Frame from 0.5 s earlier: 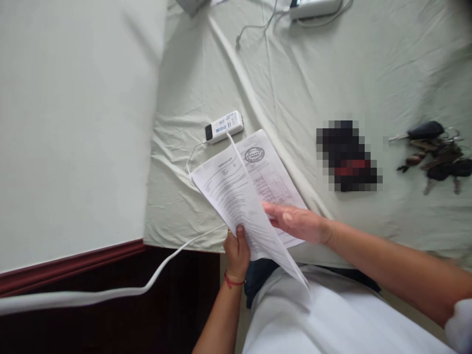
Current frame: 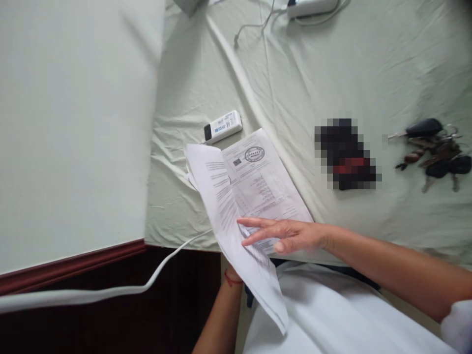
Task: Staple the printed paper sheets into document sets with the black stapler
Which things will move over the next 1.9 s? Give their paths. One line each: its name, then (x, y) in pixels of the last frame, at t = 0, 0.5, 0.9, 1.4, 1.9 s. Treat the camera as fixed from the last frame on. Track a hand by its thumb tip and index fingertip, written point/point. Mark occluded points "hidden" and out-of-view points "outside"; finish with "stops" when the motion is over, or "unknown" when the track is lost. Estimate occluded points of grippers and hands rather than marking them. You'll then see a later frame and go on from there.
right hand: (273, 258)/(243, 248) (266, 228)/(264, 232) (290, 180)/(285, 171) (284, 184)/(284, 189) (282, 189)/(275, 179)

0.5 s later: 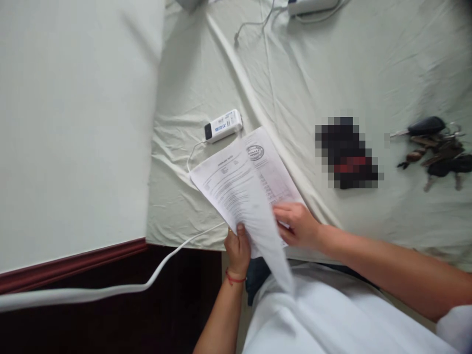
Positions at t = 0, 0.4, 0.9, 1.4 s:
right hand: (266, 227)/(264, 231) (291, 179)/(286, 170) (285, 183)/(285, 188) (283, 188)/(275, 178)

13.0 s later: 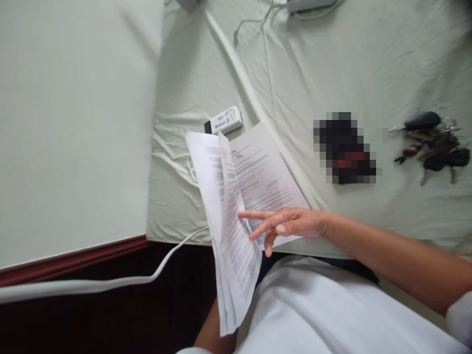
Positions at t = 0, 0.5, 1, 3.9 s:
stack of printed white paper sheets: (247, 202) (248, 201) (255, 191) (245, 198)
right hand: (277, 234)/(255, 244) (277, 235)/(255, 245) (271, 210)/(256, 207) (281, 227)/(258, 238)

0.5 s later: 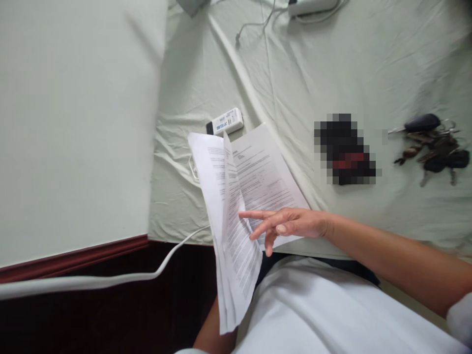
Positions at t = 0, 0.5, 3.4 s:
stack of printed white paper sheets: (248, 202) (255, 192) (245, 199)
right hand: (276, 235)/(255, 245) (271, 211)/(256, 208) (281, 228)/(258, 238)

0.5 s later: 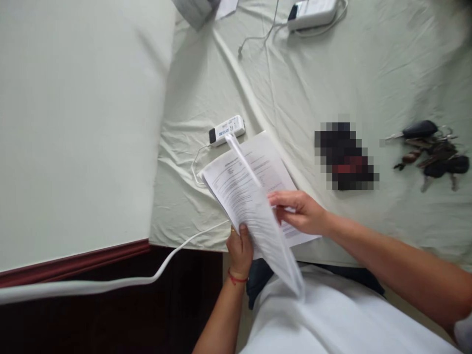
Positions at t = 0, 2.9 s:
stack of printed white paper sheets: (257, 197) (247, 203)
right hand: (271, 215)/(257, 213) (281, 232)/(259, 243)

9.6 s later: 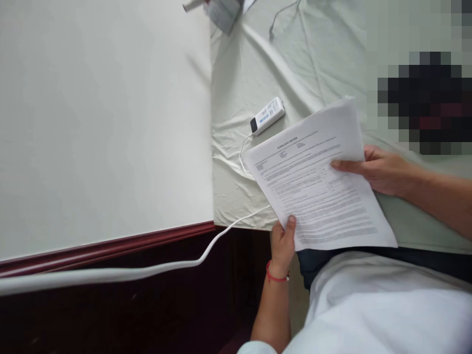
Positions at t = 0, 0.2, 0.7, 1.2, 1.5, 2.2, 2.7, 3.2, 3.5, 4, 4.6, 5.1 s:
stack of printed white paper sheets: (322, 181) (322, 176) (318, 177) (320, 174) (318, 176) (299, 173) stops
left hand: (291, 215)/(298, 211) (289, 211)/(296, 211) (281, 209)/(291, 214) unknown

